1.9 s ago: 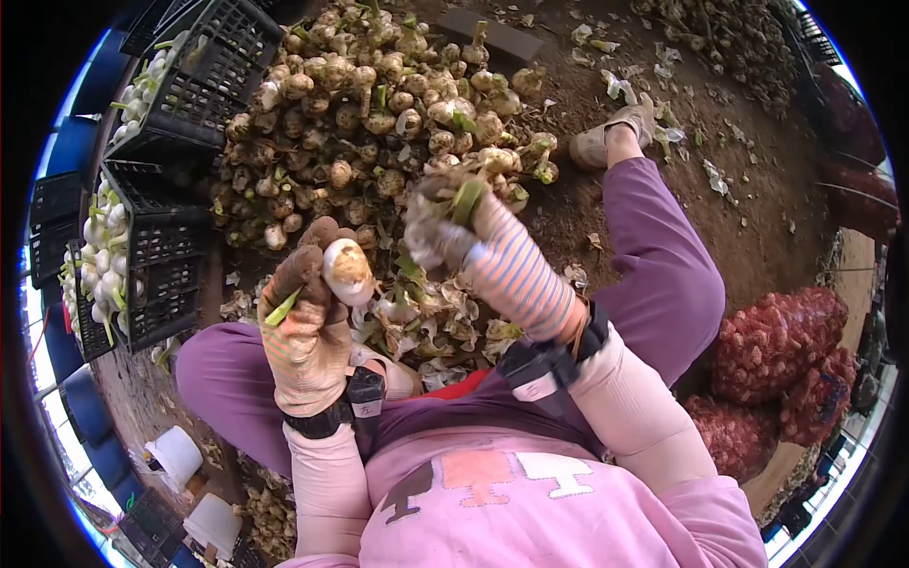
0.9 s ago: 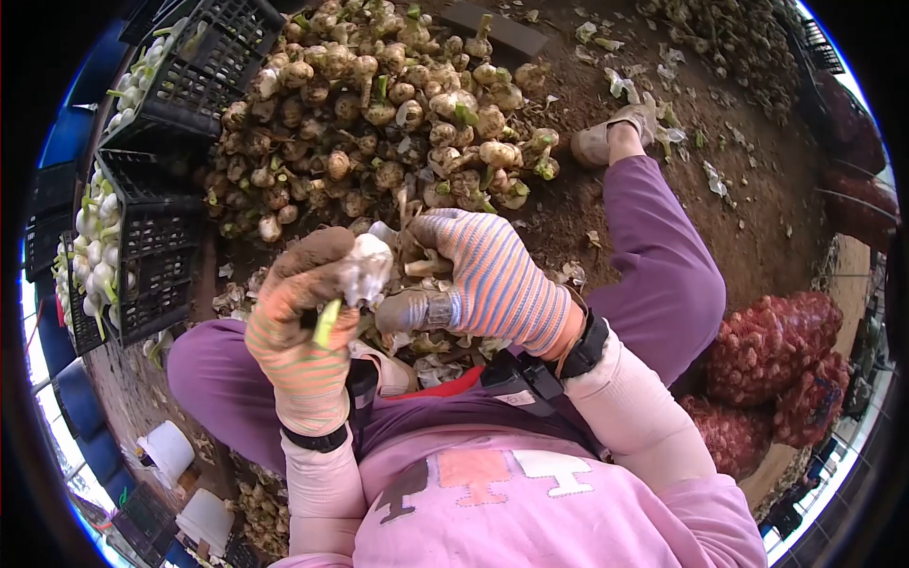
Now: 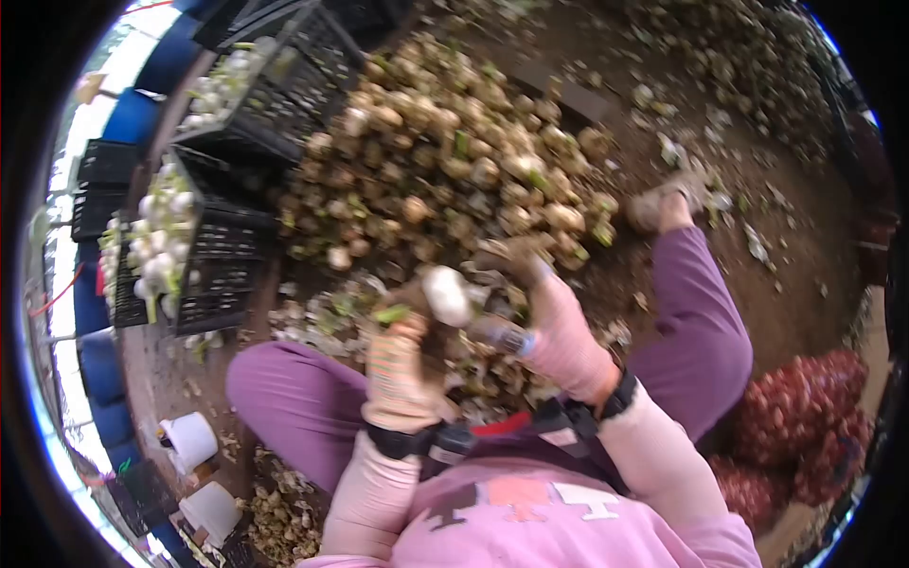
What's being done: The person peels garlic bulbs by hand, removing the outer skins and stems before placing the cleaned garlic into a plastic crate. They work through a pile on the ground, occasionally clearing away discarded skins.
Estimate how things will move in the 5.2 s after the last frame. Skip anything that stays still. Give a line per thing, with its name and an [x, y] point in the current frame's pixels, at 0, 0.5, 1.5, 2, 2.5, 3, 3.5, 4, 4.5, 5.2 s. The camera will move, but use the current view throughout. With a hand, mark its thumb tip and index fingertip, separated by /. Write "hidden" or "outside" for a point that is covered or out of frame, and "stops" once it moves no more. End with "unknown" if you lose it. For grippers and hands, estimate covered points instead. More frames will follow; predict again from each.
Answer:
garlic bulb with green stem: [446, 295] [242, 138] hidden hidden hidden hidden hidden hidden hidden hidden
garlic bulb with long green stem: hidden hidden [524, 249] [504, 326] [492, 305] [477, 306] [411, 270] [476, 292] [504, 319] [400, 293]
left hand: [421, 304]/[425, 281] [224, 167]/[247, 148] [539, 269]/[522, 195] [563, 355]/[518, 264] [461, 267]/[470, 259] [472, 312]/[477, 283] [368, 266]/[389, 254] [434, 294]/[433, 274] [449, 315]/[462, 295] [369, 275]/[370, 271]
right hand: [480, 316]/[480, 278] [496, 334]/[485, 312] [577, 249]/[543, 256] [549, 323]/[521, 323] [530, 303]/[510, 286] [538, 293]/[523, 291] [535, 355]/[502, 317] [541, 298]/[526, 313] [535, 313]/[508, 337] [502, 356]/[507, 355]

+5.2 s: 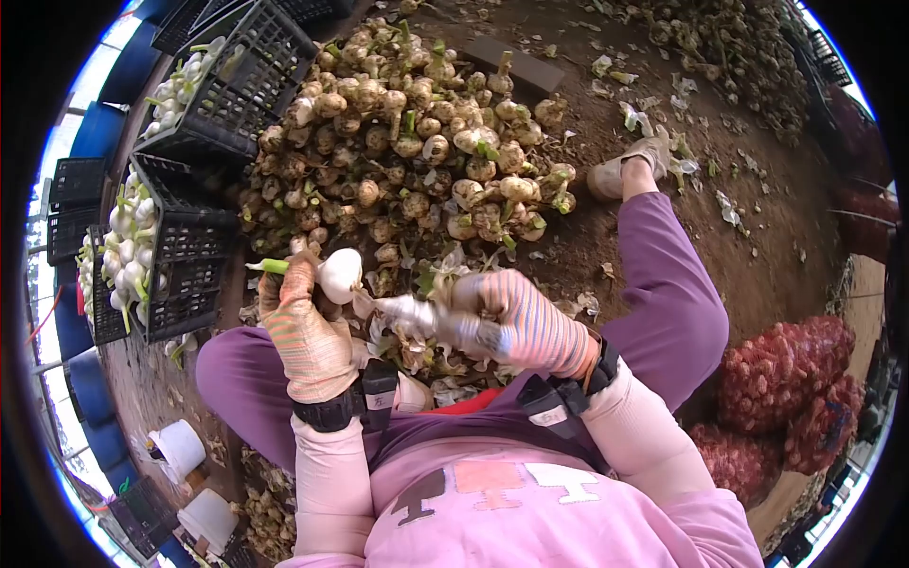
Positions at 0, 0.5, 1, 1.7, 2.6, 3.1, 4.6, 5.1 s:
garlic bulb with long green stem: [339, 274] [404, 267] [168, 75] hidden hidden hidden hidden hidden
small garlic bulb with green stem: hidden hidden hidden hidden [471, 291] [428, 281] [418, 271] [420, 275]
left hand: [306, 258]/[309, 254] [358, 259]/[365, 257] [179, 118]/[190, 103] [479, 206]/[480, 186] [471, 312]/[483, 243] [457, 306]/[426, 234] [396, 258]/[409, 233] [345, 265]/[367, 248]
right hand: [441, 330]/[450, 329] [445, 262]/[431, 236] [443, 340]/[441, 320] [487, 266]/[484, 232] [505, 268]/[472, 250] [486, 257]/[461, 260] [465, 279]/[443, 251] [450, 295]/[433, 267]

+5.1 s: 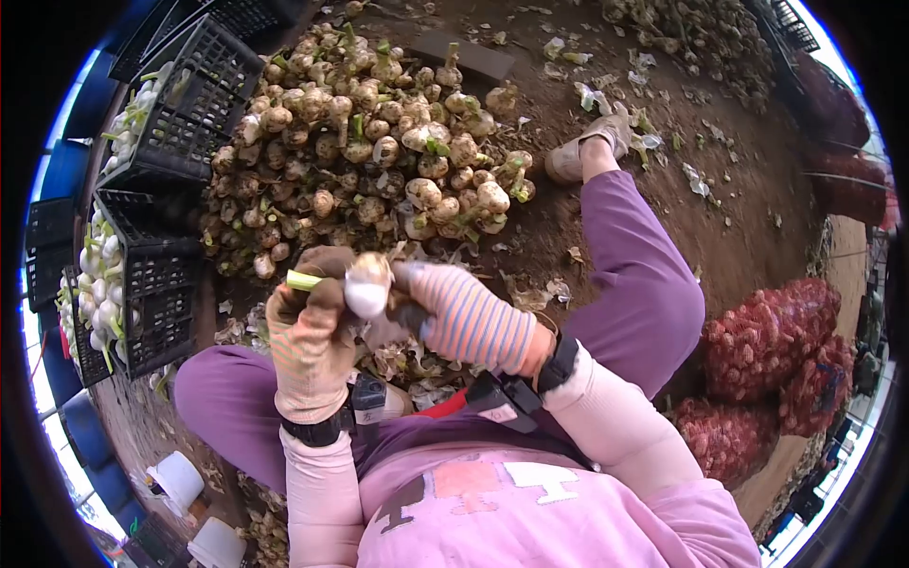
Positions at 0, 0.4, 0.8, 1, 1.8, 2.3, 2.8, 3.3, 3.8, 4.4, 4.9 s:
small garlic bulb with green stem: [366, 287] [377, 309] [371, 332] [352, 310] [349, 267] [354, 268] [272, 248] hidden hidden hidden hidden
large garlic bulb with thick stem: [423, 193] [423, 193] [423, 193] [423, 193] [423, 193] [423, 193] [423, 193] [427, 188] [425, 195] [437, 282] [385, 304]
left hand: [291, 287]/[310, 266] [364, 311]/[367, 282] [353, 319]/[357, 289] [311, 292]/[339, 268] [319, 266]/[332, 261] [324, 271]/[328, 269] [215, 250]/[240, 232] [422, 194]/[407, 172] [431, 199]/[409, 181] [445, 290]/[436, 231] [409, 341]/[370, 250]
right hand: [403, 303]/[382, 276] [396, 342]/[414, 283] [404, 333]/[415, 336] [401, 369]/[394, 366] [385, 273]/[382, 228] [381, 280]/[398, 257] [396, 262]/[389, 268] [383, 330]/[370, 276] [439, 256]/[441, 223] [476, 222]/[436, 223] [445, 267]/[409, 242]

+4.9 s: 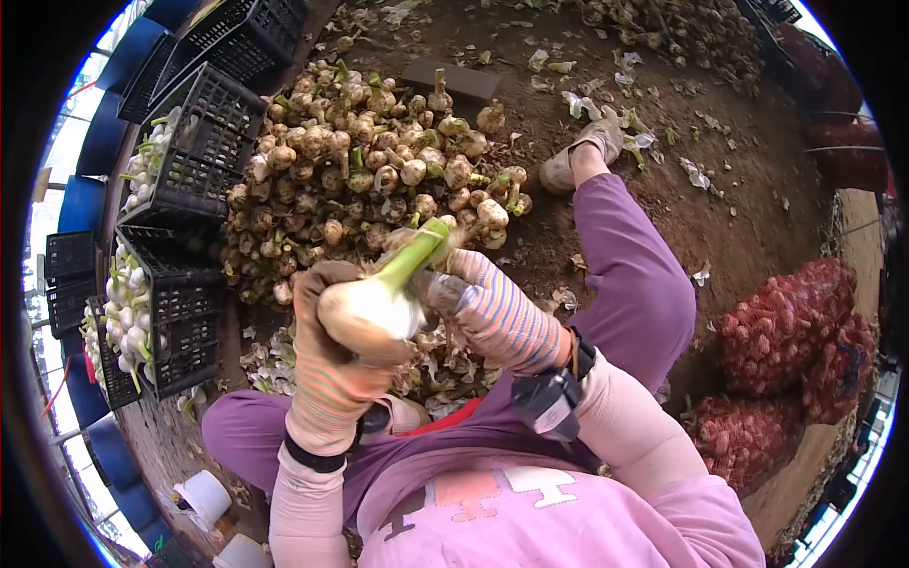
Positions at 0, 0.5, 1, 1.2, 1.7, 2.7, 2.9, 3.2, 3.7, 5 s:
large garlic bulb with thick stem: [366, 314] [371, 303] [333, 308] [311, 296] [323, 314] [119, 322] hidden hidden hidden hidden
pale garlic bulb with green stem: [491, 214] [491, 214] [491, 214] [491, 214] [491, 214] [491, 214] [491, 214] [491, 214] hidden [366, 308]
left hand: [386, 344]/[355, 271] [367, 294]/[360, 264] [346, 299]/[326, 285] [265, 294]/[281, 283] [304, 299]/[331, 292] [117, 342]/[122, 335] [233, 222]/[233, 214] [447, 236]/[444, 214] [449, 250]/[448, 230] [343, 300]/[344, 265]
right hand: [415, 280]/[391, 262] [416, 283]/[392, 261] [409, 350]/[389, 338] [435, 348]/[403, 320] [368, 321]/[364, 302] [421, 359]/[408, 350] [442, 379]/[429, 366] [453, 361]/[433, 326] [470, 256]/[469, 233] [406, 287]/[378, 273]

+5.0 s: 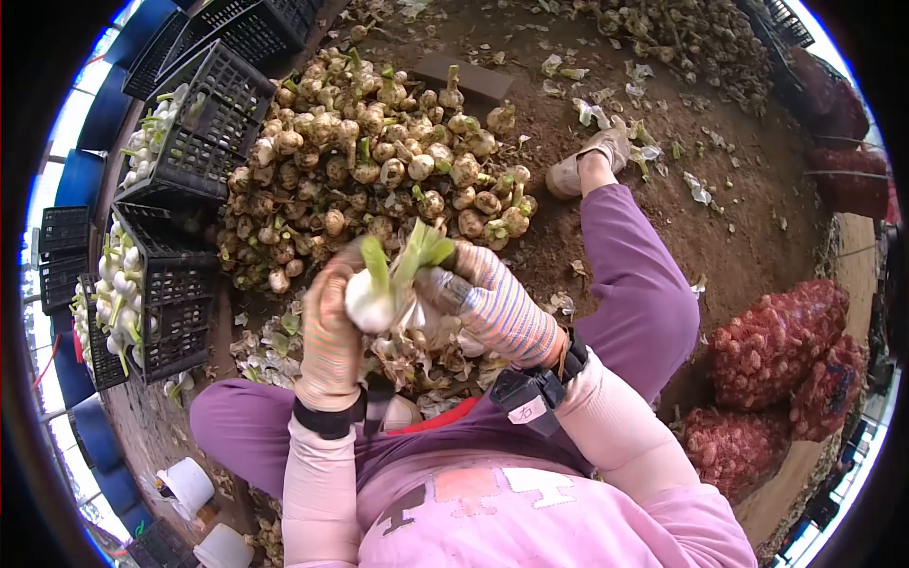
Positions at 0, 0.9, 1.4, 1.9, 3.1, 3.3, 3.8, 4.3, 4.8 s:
pale garlic bulb with green stem: [372, 301] [309, 265] [363, 295] [87, 287] hidden hidden hidden hidden hidden
large garlic bulb with green stem: hidden [424, 243] [424, 243] [424, 243] [432, 200] [392, 214] [413, 303] [390, 300] [402, 299]
left hand: [351, 292]/[352, 256] [261, 279]/[279, 263] [317, 290]/[324, 273] [89, 299]/[94, 292] [427, 195]/[437, 184] [400, 198]/[408, 157] [427, 314]/[417, 238] [419, 301]/[381, 226] [423, 294]/[407, 274]
right hand: [421, 282]/[391, 266] [423, 330]/[419, 311] [385, 274]/[379, 263] [388, 331]/[375, 329] [483, 255]/[492, 224] [456, 257]/[479, 233] [440, 265]/[425, 276] [436, 261]/[408, 244] [440, 258]/[432, 246]

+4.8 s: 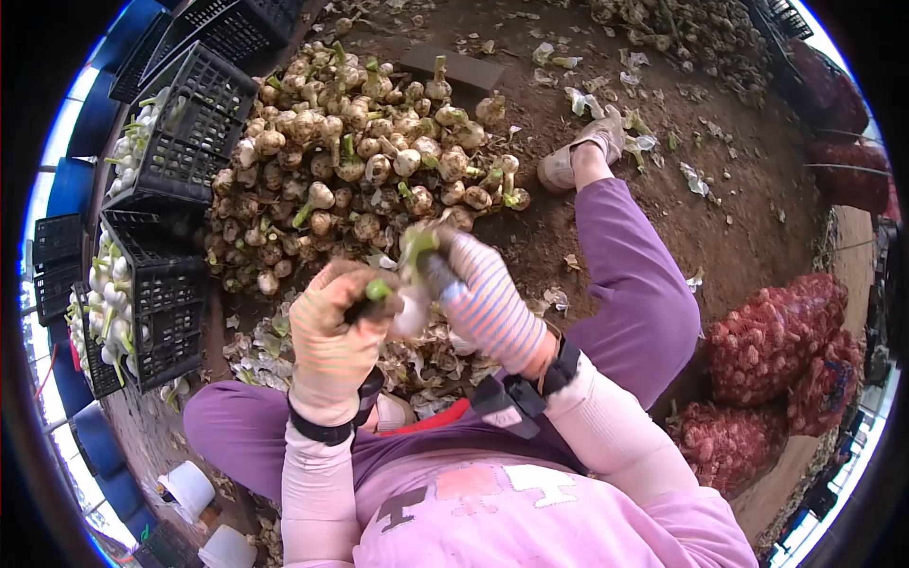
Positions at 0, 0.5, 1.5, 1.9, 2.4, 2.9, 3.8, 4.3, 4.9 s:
large garlic bulb with green stem: [386, 305] [316, 298] [351, 279] [358, 294] [387, 305] [373, 328] [366, 265] [367, 320] [359, 284]
left hand: [403, 307]/[387, 286] [272, 278]/[298, 265] [309, 282]/[336, 268] [293, 299]/[294, 274] [358, 296]/[367, 260] [400, 349]/[354, 281] [303, 294]/[353, 250] [320, 292]/[361, 268] [336, 302]/[323, 258]
right hand: [423, 265]/[414, 251] [397, 334]/[380, 271] [394, 276]/[402, 229] [409, 284]/[394, 276] [398, 334]/[412, 292] [394, 315]/[379, 316] [406, 285]/[387, 278] [437, 276]/[414, 270] [384, 294]/[386, 286]

